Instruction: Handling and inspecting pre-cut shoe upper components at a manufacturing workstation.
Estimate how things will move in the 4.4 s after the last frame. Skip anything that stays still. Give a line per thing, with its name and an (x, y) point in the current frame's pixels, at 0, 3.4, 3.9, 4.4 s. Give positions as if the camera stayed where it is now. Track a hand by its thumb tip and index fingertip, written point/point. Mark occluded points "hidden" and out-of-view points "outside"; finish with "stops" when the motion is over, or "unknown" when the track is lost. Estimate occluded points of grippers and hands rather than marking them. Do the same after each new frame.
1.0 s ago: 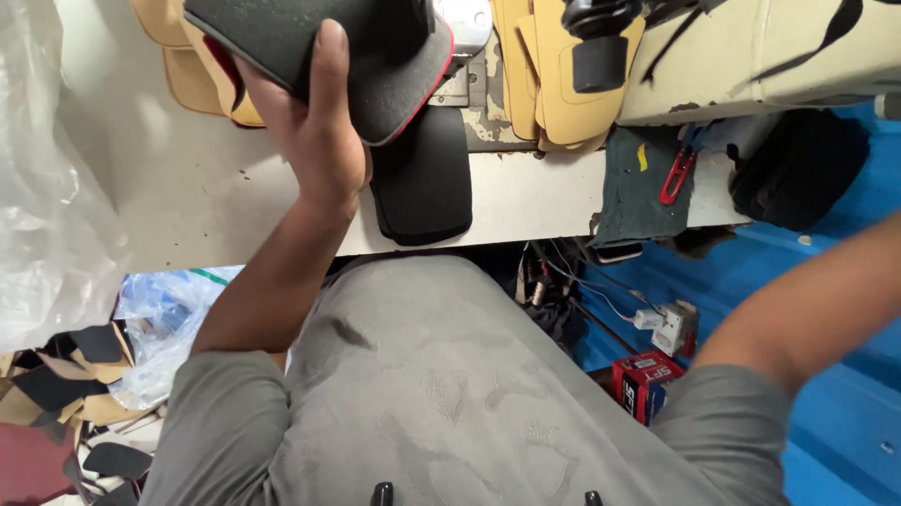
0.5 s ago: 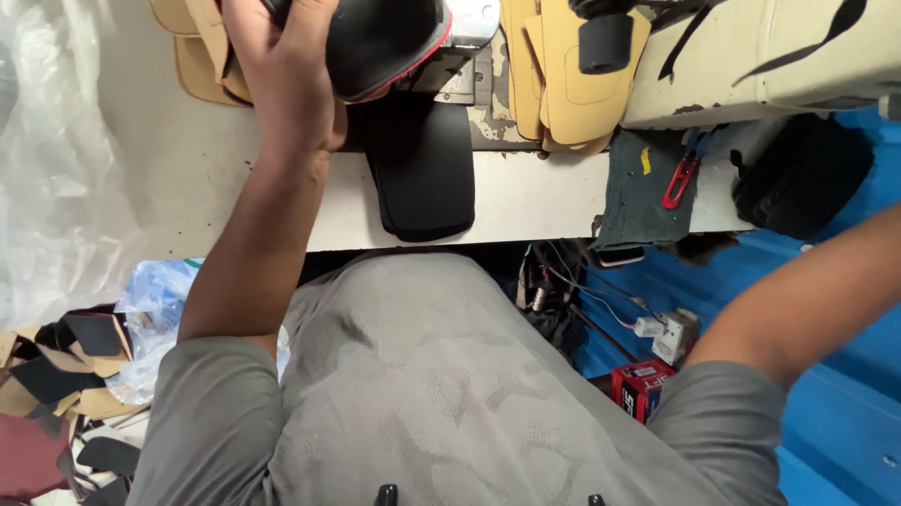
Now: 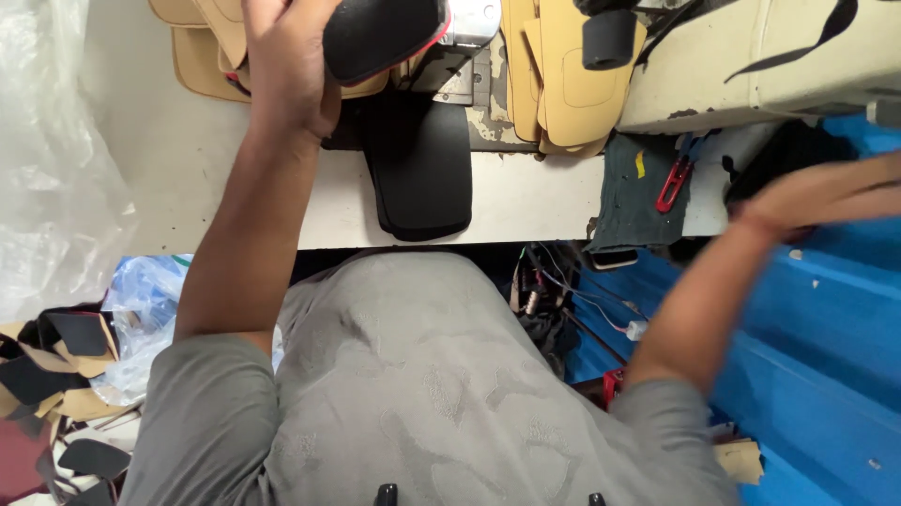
black shoe tongue with red trim: (377, 25) (317, 22) (335, 11) (317, 31)
left hand: outside (377, 114)/(376, 47) (369, 37)/outside (346, 89)/(299, 44)

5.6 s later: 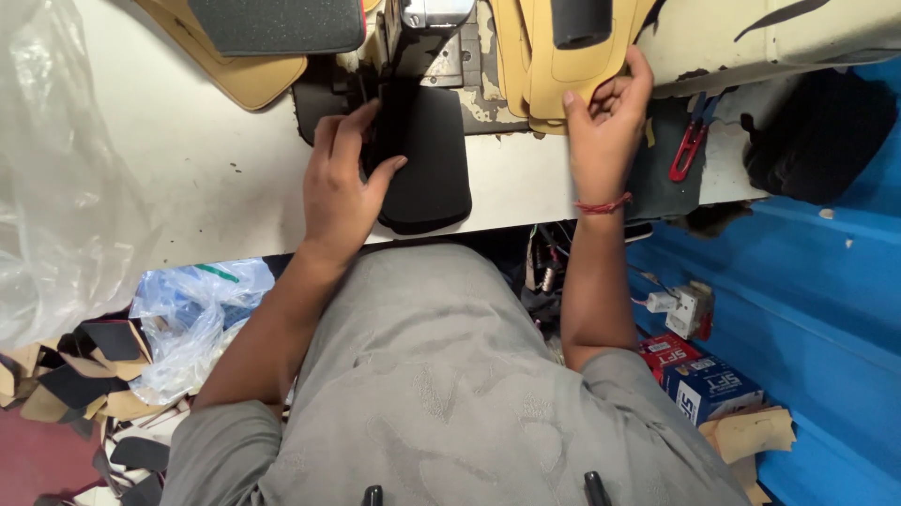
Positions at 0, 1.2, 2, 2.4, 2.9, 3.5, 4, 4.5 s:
tan shoe tongue with black face: (580, 53) (558, 87) (392, 155) (384, 159) (380, 157) (340, 102) (335, 73) (338, 67)
black foam pad: (420, 157) (414, 158) (394, 158) (397, 154) hidden hidden hidden hidden
left hand: (400, 162)/(369, 97) (395, 167)/(378, 153) (308, 125)/(374, 104) (362, 143)/(369, 110) (357, 141)/(360, 103) (318, 83)/(297, 31) (306, 48)/outside (304, 38)/outside
right hand: (572, 95)/(635, 48) (564, 112)/(571, 96) (464, 171)/(476, 145) (453, 178)/(460, 150) (453, 174)/(462, 144) (435, 117)/(430, 125) (836, 47)/(848, 25) (850, 73)/(897, 56)

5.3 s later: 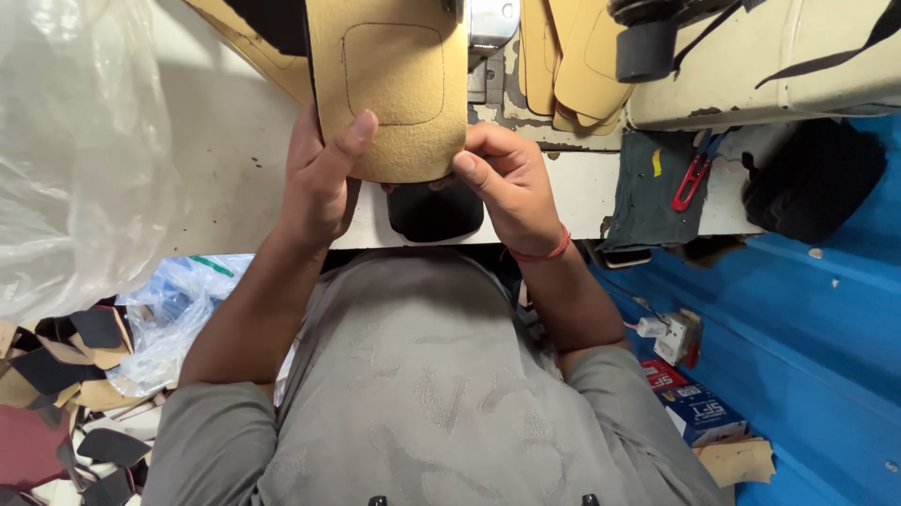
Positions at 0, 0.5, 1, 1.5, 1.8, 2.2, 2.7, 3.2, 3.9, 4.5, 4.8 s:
tan shoe tongue with black face: (391, 73) (389, 57) (387, 28) (379, 12) (378, 6) (357, 26) (339, 27) (353, 44) (343, 30) (337, 27) (344, 34)
left hand: (362, 114)/(379, 82) (369, 111)/(384, 56) (384, 71)/outside (375, 19)/outside outside (361, 70)/(365, 18) (337, 33)/(358, 1) (358, 77)/(361, 48) (365, 43)/(368, 53) (358, 46)/(391, 50) (356, 64)/(406, 82)
right hand: (460, 159)/(447, 159) (456, 152)/(444, 152) (461, 101)/(452, 110) (451, 134)/(443, 125) (438, 178)/(433, 173) (418, 188)/(422, 181) (418, 193)/(422, 185) (418, 190)/(422, 181) (414, 188)/(418, 180) (420, 197)/(427, 187) (417, 200)/(427, 187)

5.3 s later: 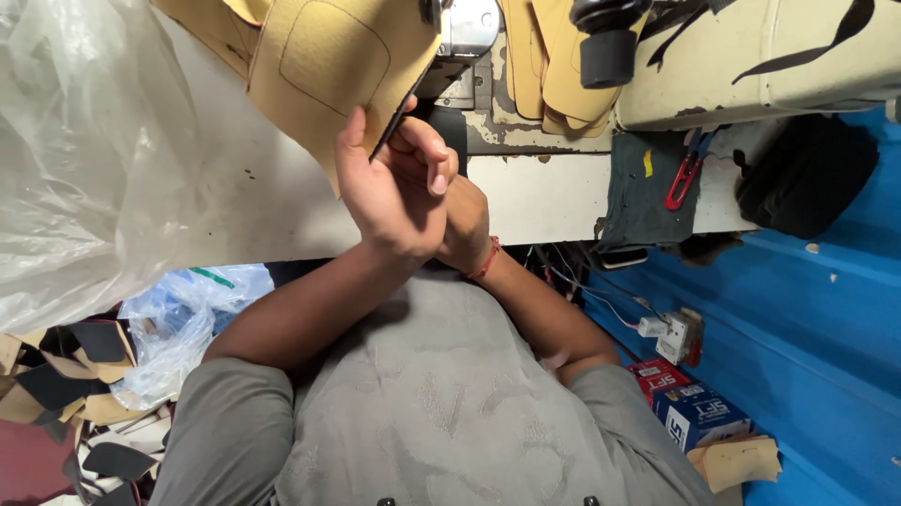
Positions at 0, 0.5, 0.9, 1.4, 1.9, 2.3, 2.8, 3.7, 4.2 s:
tan shoe tongue with black face: (338, 63) (342, 70) (377, 91) (378, 96) (375, 100) (377, 97) (378, 88) (379, 56) (384, 33)
left hand: (353, 111)/(414, 105) (401, 160)/(353, 108) (364, 47)/(331, 6) (355, 66)/(322, 23) (365, 131)/(331, 77) (371, 140)/(335, 86) (377, 131)/(338, 77) (379, 89)/(348, 36) (362, 9)/(336, 16)
right hand: (405, 213)/(413, 194) (432, 192)/(424, 179) (422, 168)/(412, 166) (439, 171)/(435, 185) (439, 183)/(419, 175) (446, 187)/(426, 192) (438, 189)/(442, 181) (453, 152)/(441, 169) (452, 122)/(442, 127)

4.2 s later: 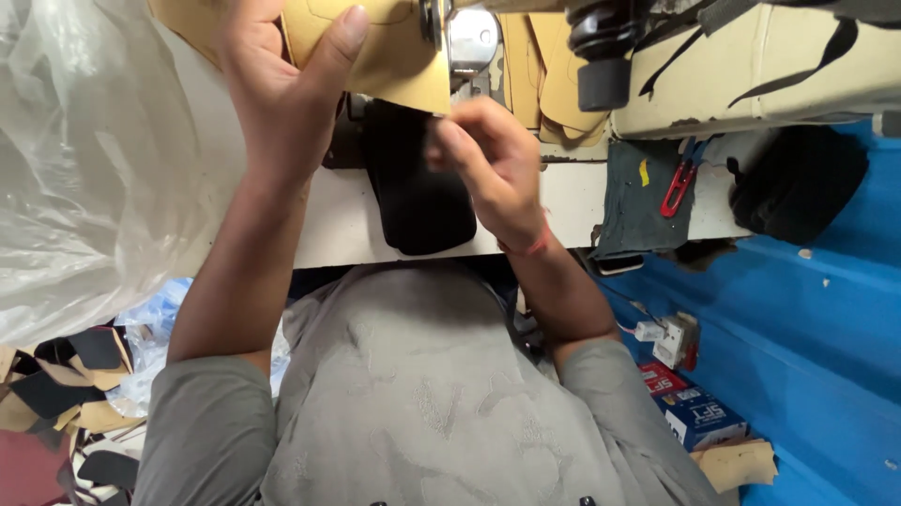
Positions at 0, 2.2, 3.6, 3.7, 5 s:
tan shoe tongue with black face: (377, 39) (348, 79) (376, 151) (378, 146) (260, 83)
tan shoe tongue with stitched square: (563, 77) hidden (570, 113) (571, 115) (413, 181)
left hand: (354, 17)/(328, 24) (436, 211)/(436, 174) (425, 191)/(401, 139) (424, 191)/(404, 140) (332, 157)/(390, 142)
right hand: (446, 129)/(437, 134) (519, 14)/(539, 7) (568, 145)/(622, 112) (571, 143)/(610, 119) (466, 220)/(474, 191)

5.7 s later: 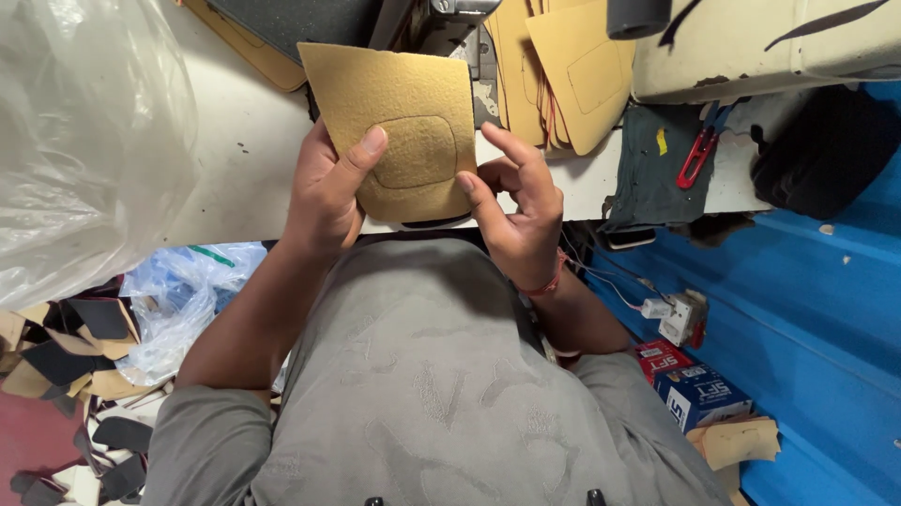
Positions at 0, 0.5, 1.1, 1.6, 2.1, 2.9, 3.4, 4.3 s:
tan shoe tongue with stitched square: (404, 141) (386, 115) (375, 70) (378, 62) (387, 44) (372, 33) (369, 1) outside
left hand: (377, 134)/(388, 96) (356, 106)/(366, 68) (339, 44)/outside (341, 31)/outside (342, 14)/outside (370, 95)/(370, 28) (376, 29)/outside outside
right hand: (465, 179)/(489, 127) (465, 146)/(468, 122) (568, 113)/(606, 73) (834, 101)/outside (457, 148)/(443, 133) (449, 140)/(423, 140) (452, 89)/(423, 103) (412, 151)/(399, 149)

